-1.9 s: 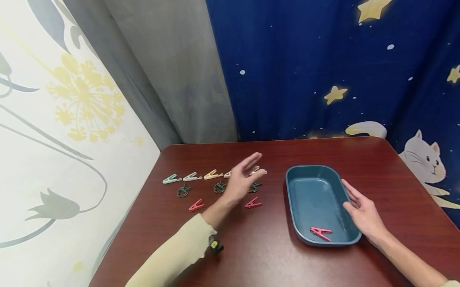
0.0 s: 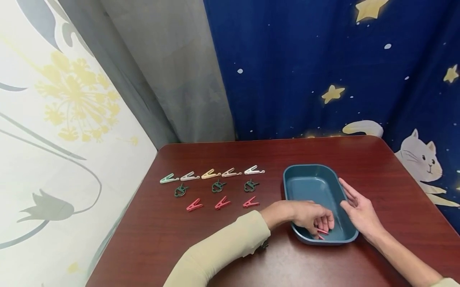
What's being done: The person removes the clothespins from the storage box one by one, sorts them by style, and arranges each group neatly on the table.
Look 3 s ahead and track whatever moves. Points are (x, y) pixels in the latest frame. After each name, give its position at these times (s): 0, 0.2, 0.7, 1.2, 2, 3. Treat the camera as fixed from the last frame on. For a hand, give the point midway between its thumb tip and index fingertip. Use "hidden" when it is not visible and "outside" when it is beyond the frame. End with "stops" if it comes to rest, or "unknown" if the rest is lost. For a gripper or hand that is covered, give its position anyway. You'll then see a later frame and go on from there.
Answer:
red clothespin: (321, 233) (323, 233) (330, 215) (307, 182) (220, 168) (174, 202)
left hand: (322, 236) (323, 236) (333, 222) (309, 181) (214, 167) (165, 203)

